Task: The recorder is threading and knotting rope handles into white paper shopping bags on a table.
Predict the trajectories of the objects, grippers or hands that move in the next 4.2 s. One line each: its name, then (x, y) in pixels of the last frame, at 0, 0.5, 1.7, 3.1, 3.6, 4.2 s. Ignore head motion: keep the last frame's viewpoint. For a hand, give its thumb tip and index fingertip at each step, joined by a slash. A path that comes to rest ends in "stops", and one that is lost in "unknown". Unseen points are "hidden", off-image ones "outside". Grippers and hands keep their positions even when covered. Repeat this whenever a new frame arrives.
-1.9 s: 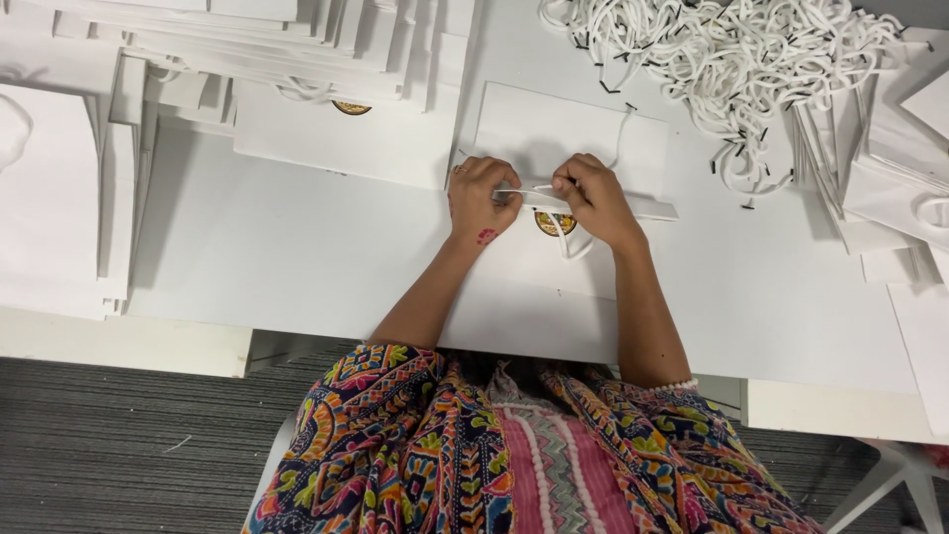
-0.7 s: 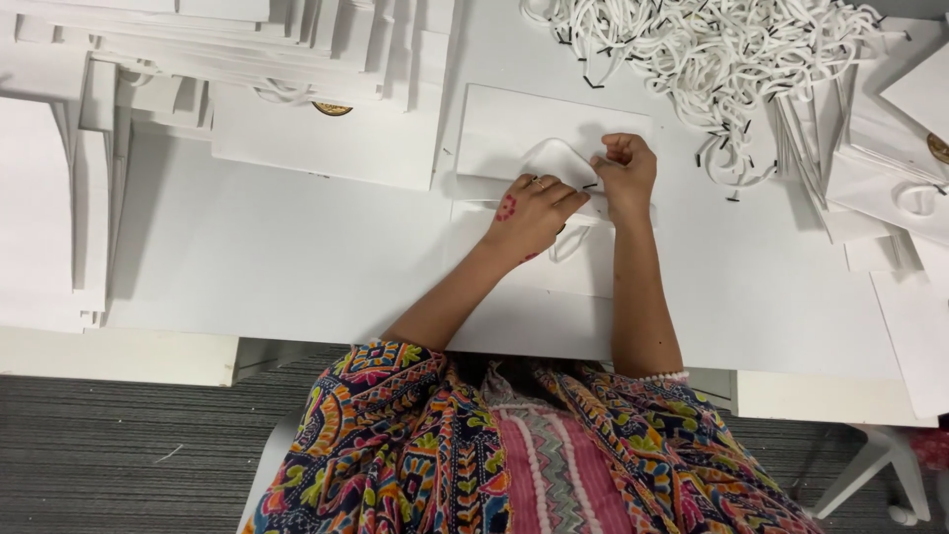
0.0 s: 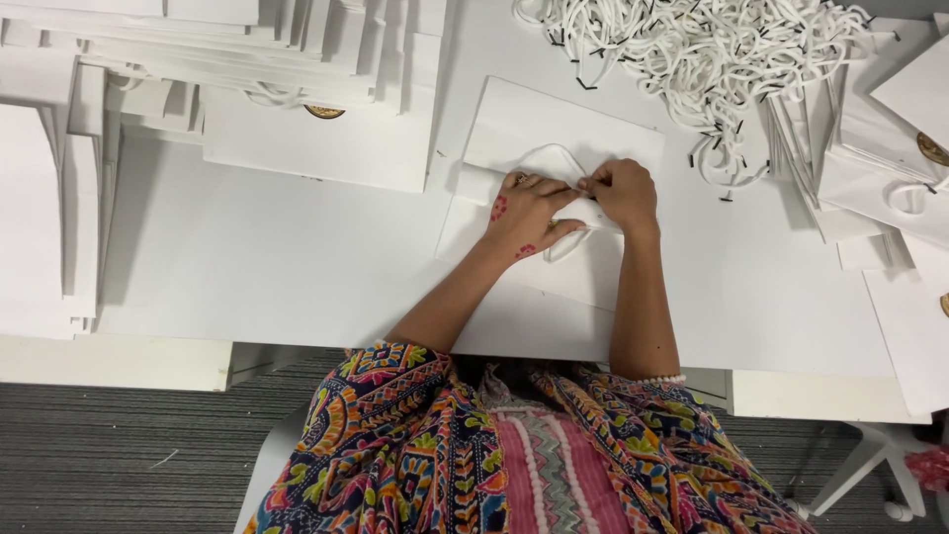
white paper bag with round logo: (547, 196) (524, 181) stops
left hand: (582, 227)/(577, 195) (562, 203)/(547, 175) (560, 191)/(542, 174) (558, 179)/(536, 180) stops
right hand: (578, 189)/(595, 193) (587, 159)/(589, 150) (585, 176)/(596, 161) (572, 203)/(564, 188) (579, 185)/(571, 179) (568, 180)/(574, 177)

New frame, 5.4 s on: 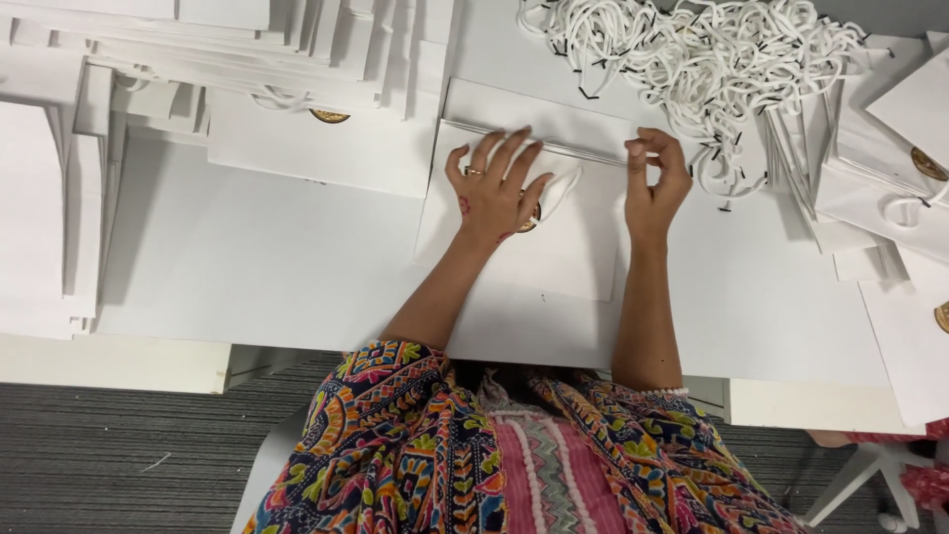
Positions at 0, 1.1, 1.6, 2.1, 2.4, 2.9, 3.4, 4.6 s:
white paper bag with round logo: (525, 199) (592, 151) (560, 98) (503, 153) (389, 226) (235, 229) (225, 218) (205, 208)
white rope handle with black tips: hidden (631, 110) (633, 77) (556, 107) (446, 171) (255, 137) (268, 132) (254, 120)
left hand: (554, 172)/(537, 148) (507, 153)/(507, 135) (512, 148)/(483, 118) (412, 181)/(398, 153) (302, 256)/(259, 243) (150, 287)/(107, 294) (154, 282)/(64, 269) (548, 177)/(540, 143)
right hand: (632, 142)/(638, 136) (663, 148)/(691, 138) (648, 138)/(669, 118) (603, 148)/(616, 118) (581, 153)/(608, 124) (573, 152)/(599, 126) (572, 155)/(598, 130) (599, 143)/(621, 124)

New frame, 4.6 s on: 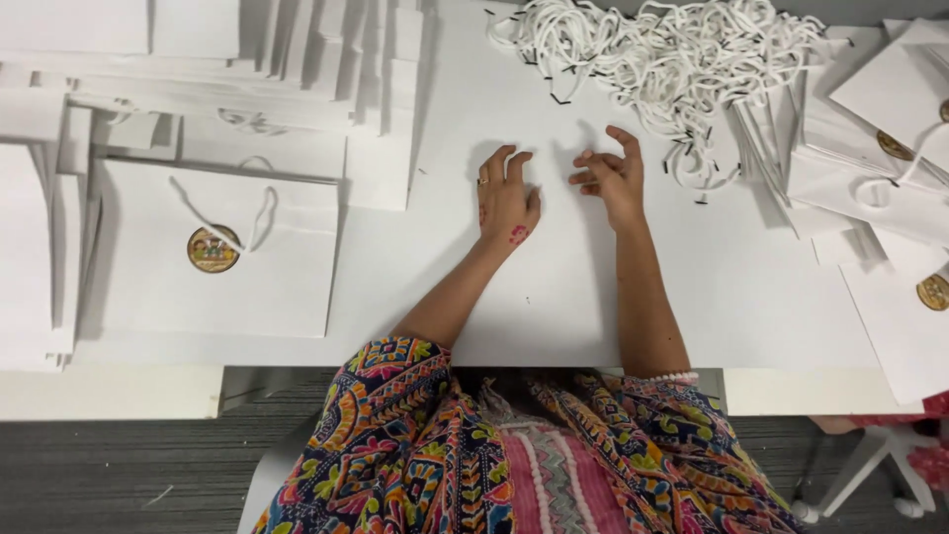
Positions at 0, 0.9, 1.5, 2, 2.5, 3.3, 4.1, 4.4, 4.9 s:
white paper bag with round logo: (908, 92) outside (835, 100) (609, 140) (569, 162) (525, 169) (551, 237) (537, 243) (534, 239)
white rope handle with black tips: hidden hidden hidden (695, 225) (695, 225) (684, 218) (640, 227) (575, 286) (582, 245)
left hand: (539, 189)/(528, 157) (535, 196)/(523, 155) (535, 191)/(531, 170) (484, 143)/(445, 118) (467, 153)/(437, 98) (472, 177)/(463, 107) (512, 201)/(512, 180) (497, 201)/(506, 179) (485, 186)/(494, 176)
right hand: (586, 152)/(608, 132) (888, 103)/(895, 104) (673, 142)/(724, 113) (515, 248)/(517, 229) (550, 311)/(524, 303) (628, 259)/(630, 250) (632, 206)/(636, 201) (536, 284)/(524, 278) (514, 195)/(516, 186)

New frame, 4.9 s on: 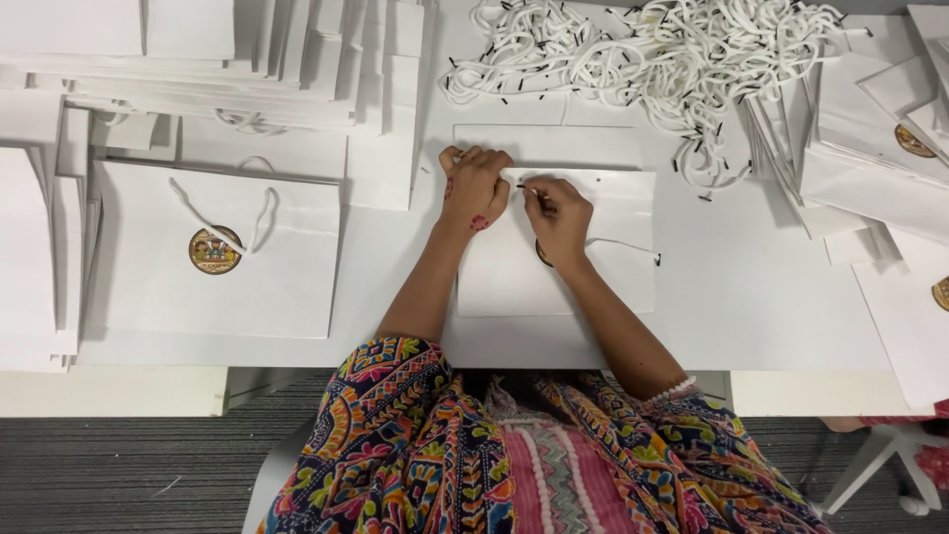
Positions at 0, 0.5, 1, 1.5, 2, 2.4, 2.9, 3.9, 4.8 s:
white rope handle with black tips: (598, 242) (597, 239) (595, 235) (595, 233) (595, 233) (596, 235) (597, 234) (541, 176) (580, 226)
left hand: (498, 183)/(507, 172) (510, 182)/(514, 174) (505, 186)/(514, 180) (515, 195)/(516, 189) (514, 198)/(511, 193) (515, 197)/(510, 192) (519, 194)/(511, 190) (523, 189)/(529, 174) (513, 186)/(525, 169)
right hand: (527, 191)/(529, 182) (530, 186)/(536, 186) (530, 187)/(532, 182) (535, 192)/(526, 173) (534, 194)/(528, 191) (528, 191)/(527, 182) (530, 193)/(545, 165) (559, 199)/(562, 196) (639, 279)/(653, 261)

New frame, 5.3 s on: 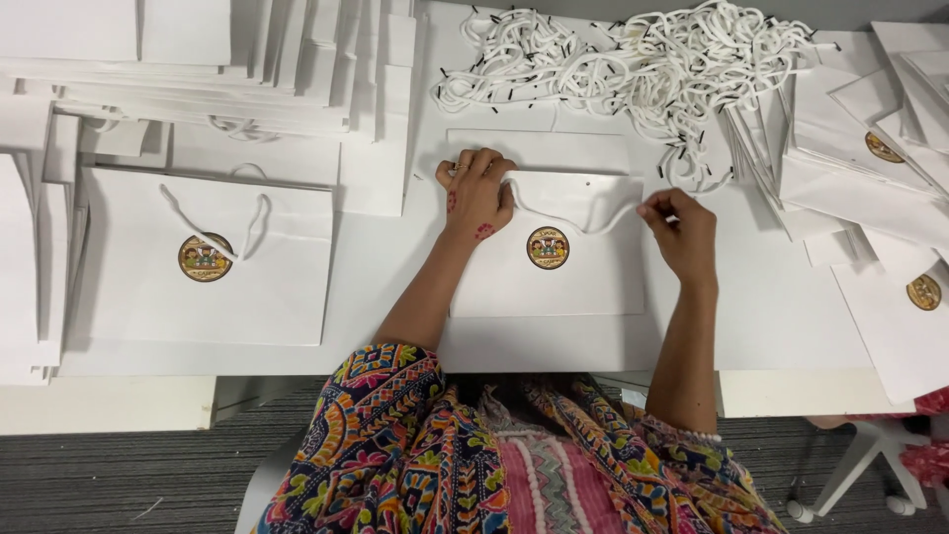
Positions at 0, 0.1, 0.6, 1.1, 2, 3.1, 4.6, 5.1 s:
white paper bag with round logo: (546, 234) (545, 235) (543, 235) (539, 233) (528, 220) stops
white rope handle with black tips: (578, 228) (570, 216) (562, 216) (579, 213) (571, 226) stops
left hand: (501, 193)/(512, 173) (501, 191)/(511, 172) (495, 194)/(507, 173) (577, 188)/(548, 170) (561, 182)/(551, 162) (559, 183)/(552, 163) (554, 182)/(550, 185) (553, 182)/(551, 183)
right hand: (637, 209)/(645, 209) (625, 181)/(632, 183) (612, 170)/(615, 176) (611, 170)/(604, 165) (601, 208)/(603, 203) (574, 179)/(581, 177) (565, 184)/(584, 176) (571, 183)/(573, 177)

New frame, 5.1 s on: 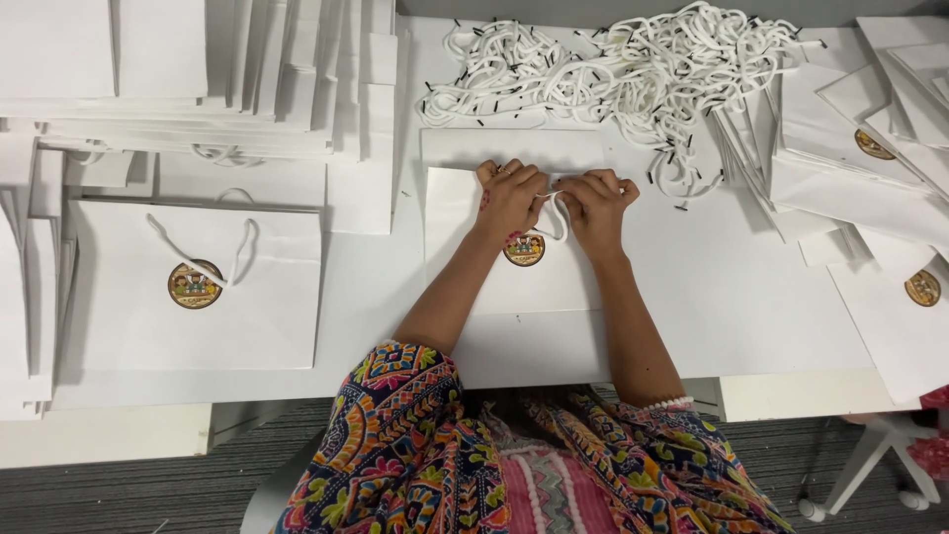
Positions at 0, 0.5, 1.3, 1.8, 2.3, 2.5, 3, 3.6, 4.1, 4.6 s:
white rope handle with black tips: (559, 233) (552, 229) (574, 215) (577, 185) (511, 176) (512, 178) (513, 193) (505, 206) stops
left hand: (540, 194)/(538, 196) (544, 195)/(537, 194) (556, 193)/(542, 187) (544, 195)/(523, 172) (491, 186)/(475, 171) (487, 183)/(477, 175) (485, 185)/(475, 197) (482, 205)/(477, 194) (476, 194)/(472, 195) (476, 207)/(465, 193)
right hand: (559, 194)/(559, 188) (558, 202)/(577, 186) (598, 213)/(591, 216) (581, 196)/(584, 186) (538, 217)/(545, 177) (536, 209)/(548, 183) (551, 205)/(552, 211) (538, 210)/(524, 203) (538, 210)/(528, 202) (501, 229)/(522, 194)

